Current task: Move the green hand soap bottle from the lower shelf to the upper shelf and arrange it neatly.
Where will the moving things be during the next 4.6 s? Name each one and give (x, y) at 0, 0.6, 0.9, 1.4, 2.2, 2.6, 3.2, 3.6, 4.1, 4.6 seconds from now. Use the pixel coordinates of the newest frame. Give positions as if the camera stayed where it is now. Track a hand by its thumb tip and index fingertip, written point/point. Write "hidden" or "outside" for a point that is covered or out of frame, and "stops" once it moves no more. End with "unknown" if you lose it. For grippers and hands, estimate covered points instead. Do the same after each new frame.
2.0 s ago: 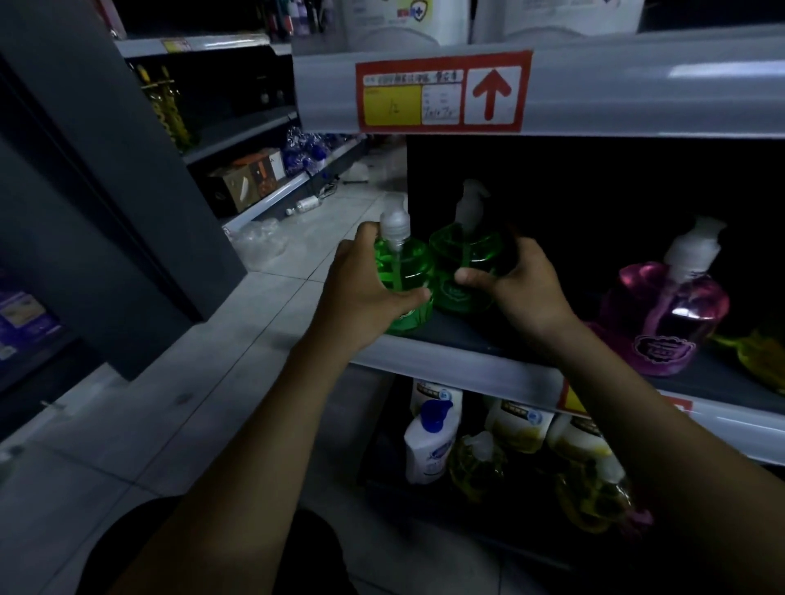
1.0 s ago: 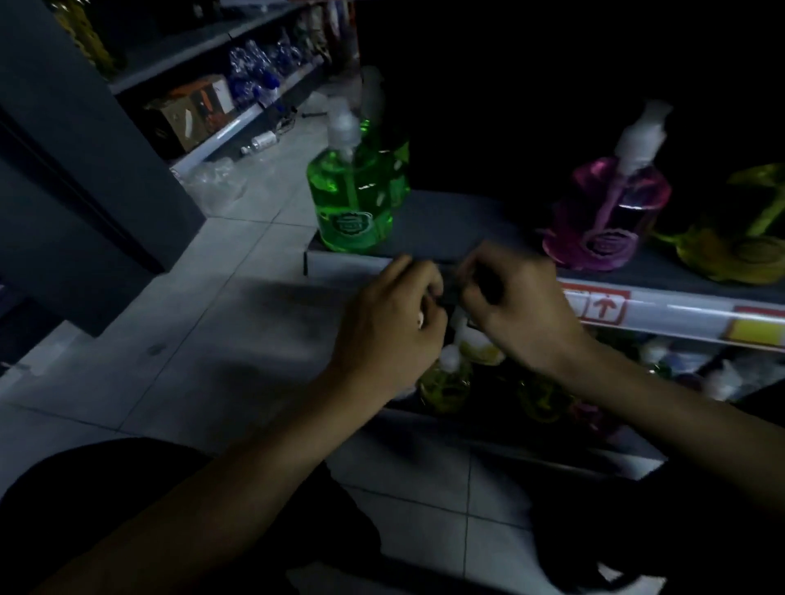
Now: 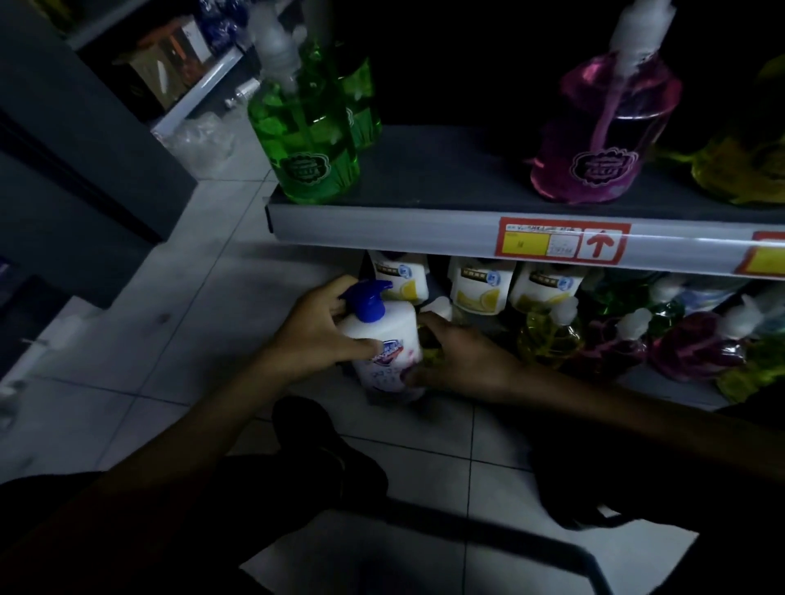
white Safeguard bottle with blue pump: (384, 343) outside hidden hidden hidden hidden hidden hidden hidden hidden
left hand: (385, 350)/(376, 300) (608, 34)/outside unknown
right hand: (404, 379)/(403, 320) outside unknown

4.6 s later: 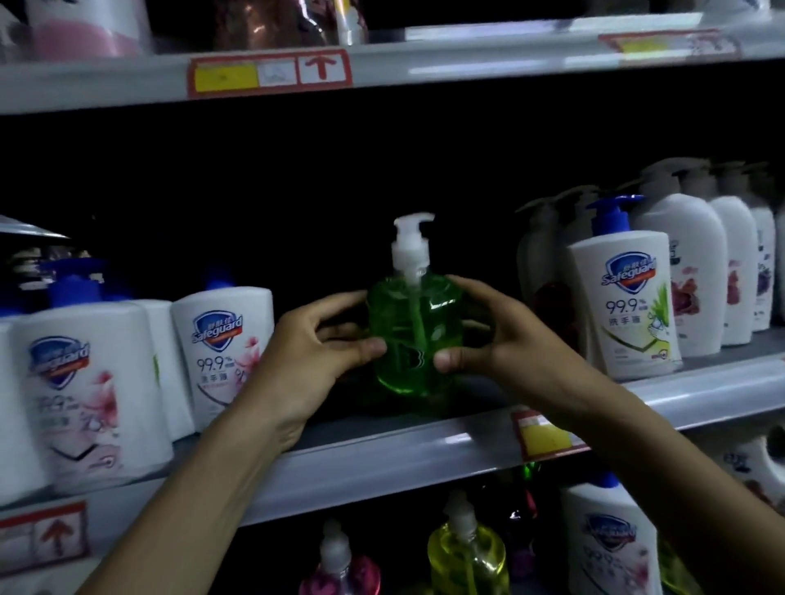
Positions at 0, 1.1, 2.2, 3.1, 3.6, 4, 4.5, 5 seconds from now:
green hand soap pump bottle: (415, 331) outside outside (201, 590) stops
left hand: (386, 351)/(377, 288) outside outside outside outside outside outside outside
right hand: (432, 366)/(432, 278) outside/(226, 570) outside/(229, 580) outside outside unknown

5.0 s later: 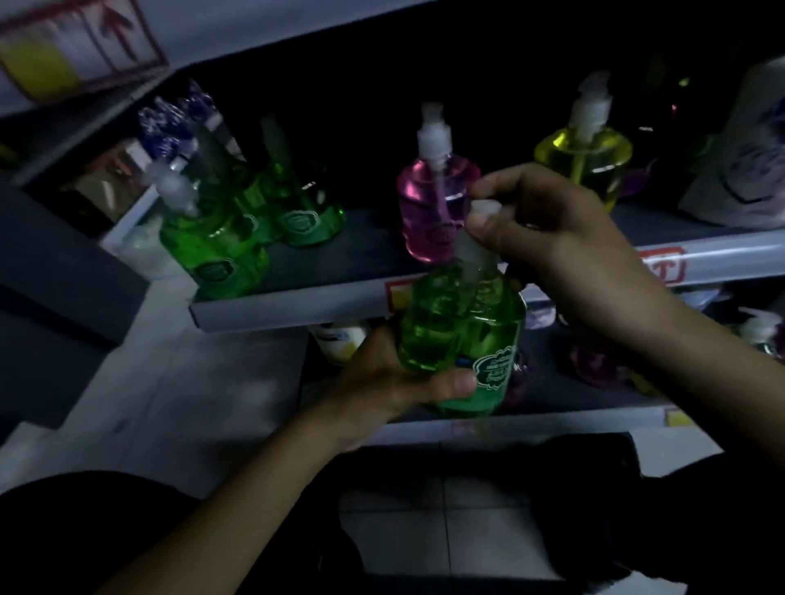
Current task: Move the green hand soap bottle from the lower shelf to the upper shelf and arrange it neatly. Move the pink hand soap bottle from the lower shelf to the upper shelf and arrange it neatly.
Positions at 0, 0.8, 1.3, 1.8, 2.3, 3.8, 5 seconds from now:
green hand soap pump bottle: (464, 329) (306, 224) (307, 229) (306, 236) (296, 246) stops
white Safeguard bottle with blue pump: (742, 153) (742, 153) (742, 153) (742, 153) (742, 153) hidden outside
left hand: (483, 386)/(482, 312) (185, 239)/(150, 194) (231, 244)/(180, 201) (228, 251)/(172, 203) (467, 201)/(477, 186) unknown
right hand: (466, 220)/(467, 207) (260, 275)/(287, 165) (254, 261)/(296, 184) (288, 267)/(298, 186) (614, 116)/(610, 103) unknown

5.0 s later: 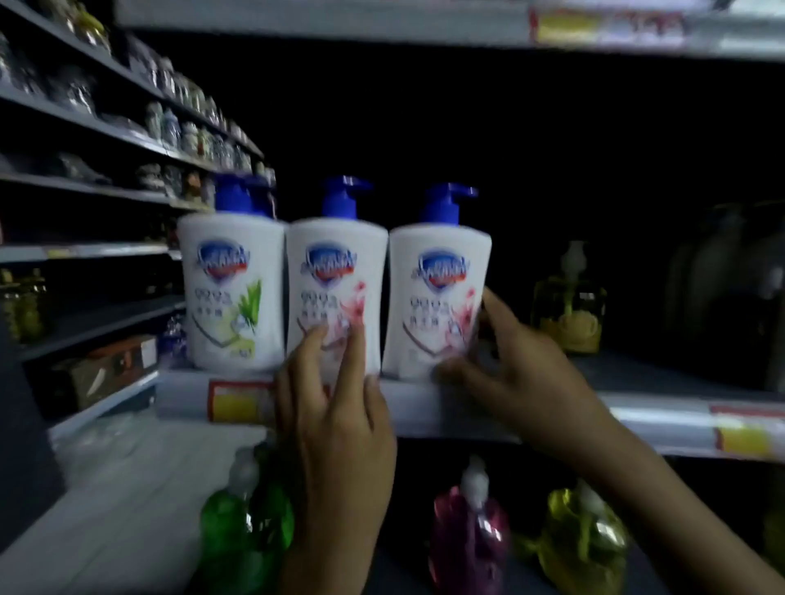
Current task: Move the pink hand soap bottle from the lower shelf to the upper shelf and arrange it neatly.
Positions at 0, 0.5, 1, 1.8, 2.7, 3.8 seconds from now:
white Safeguard bottle with blue pump: (435, 298) (431, 338) stops
green hand soap pump bottle: hidden outside outside outside outside (441, 515)
left hand: (372, 373)/(360, 321) outside outside outside outside/(502, 570) (458, 549)/(407, 465)
right hand: (438, 370)/(450, 299) outside outside outside (548, 545)/(527, 502) (447, 472)/(438, 475)

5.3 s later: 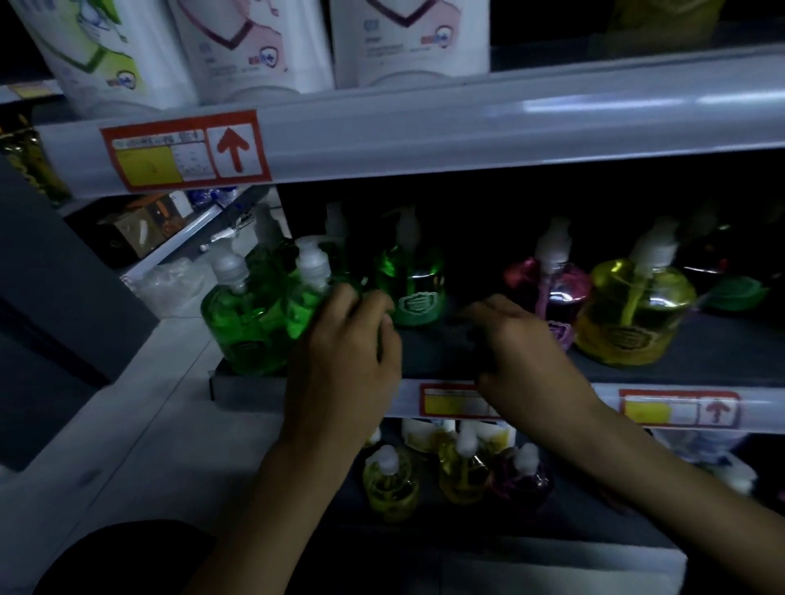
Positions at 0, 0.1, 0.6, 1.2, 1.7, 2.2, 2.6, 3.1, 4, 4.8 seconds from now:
green hand soap pump bottle: (742, 272) (742, 272) (742, 272) outside outside (470, 291) (398, 318) (389, 315) (404, 314) (404, 314)
pink hand soap pump bottle: (548, 298) (548, 298) (548, 298) (548, 298) (548, 298) (548, 298) (548, 298) (548, 298) (514, 280) (477, 272)
left hand: (384, 316)/(386, 312) (450, 339)/(449, 334) (755, 317)/(757, 278) (748, 347)/(731, 294) (784, 379)/(777, 314) (448, 319)/(415, 256) (340, 318)/(336, 273) (341, 315)/(338, 267) (418, 328)/(420, 274) (421, 329)/(423, 278)
right hand: (489, 361)/(449, 312) (545, 372)/(505, 344) outside outside outside/(782, 260) (472, 234)/(470, 224) (385, 261)/(398, 251) (381, 261)/(391, 261) (491, 261)/(491, 230) (486, 296)/(478, 239)

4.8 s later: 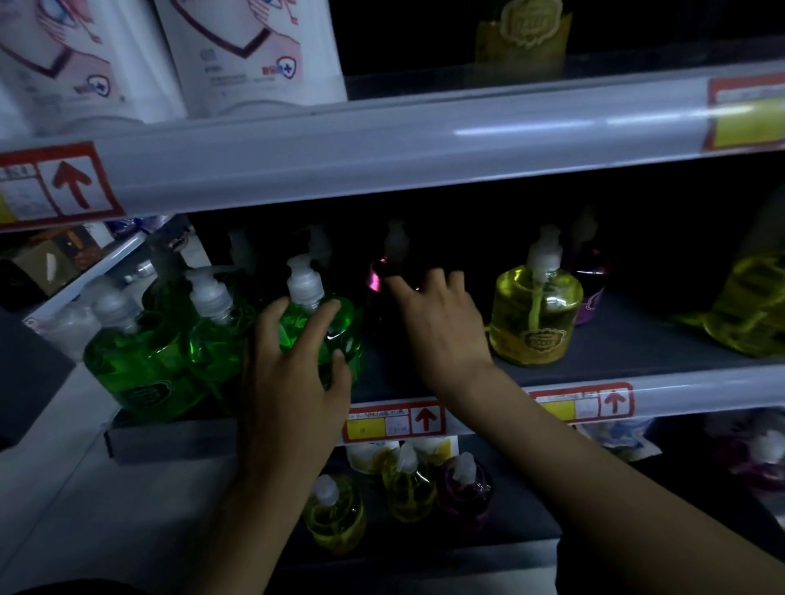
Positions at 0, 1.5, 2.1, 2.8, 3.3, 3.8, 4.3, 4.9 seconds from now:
pink hand soap pump bottle: (395, 290) hidden (416, 294) (416, 294) (416, 294) (416, 294) (411, 294) (408, 302)
yellow hand soap pump bottle: (535, 313) outside outside (664, 19) stops
pink hand soap pump bottle: (585, 280) (585, 280) (585, 280) (585, 280) (517, 306) (491, 293) (470, 292) (469, 295)
yellow hand soap pump bottle: (751, 304) (751, 304) (751, 304) (751, 304) (751, 304) (751, 304) (751, 304) (722, 295)
right hand: (403, 313)/(389, 258) outside outside (619, 312)/(596, 263) (587, 318)/(561, 257) (496, 323)/(500, 259) (505, 323)/(495, 259) (742, 337)/(784, 266)

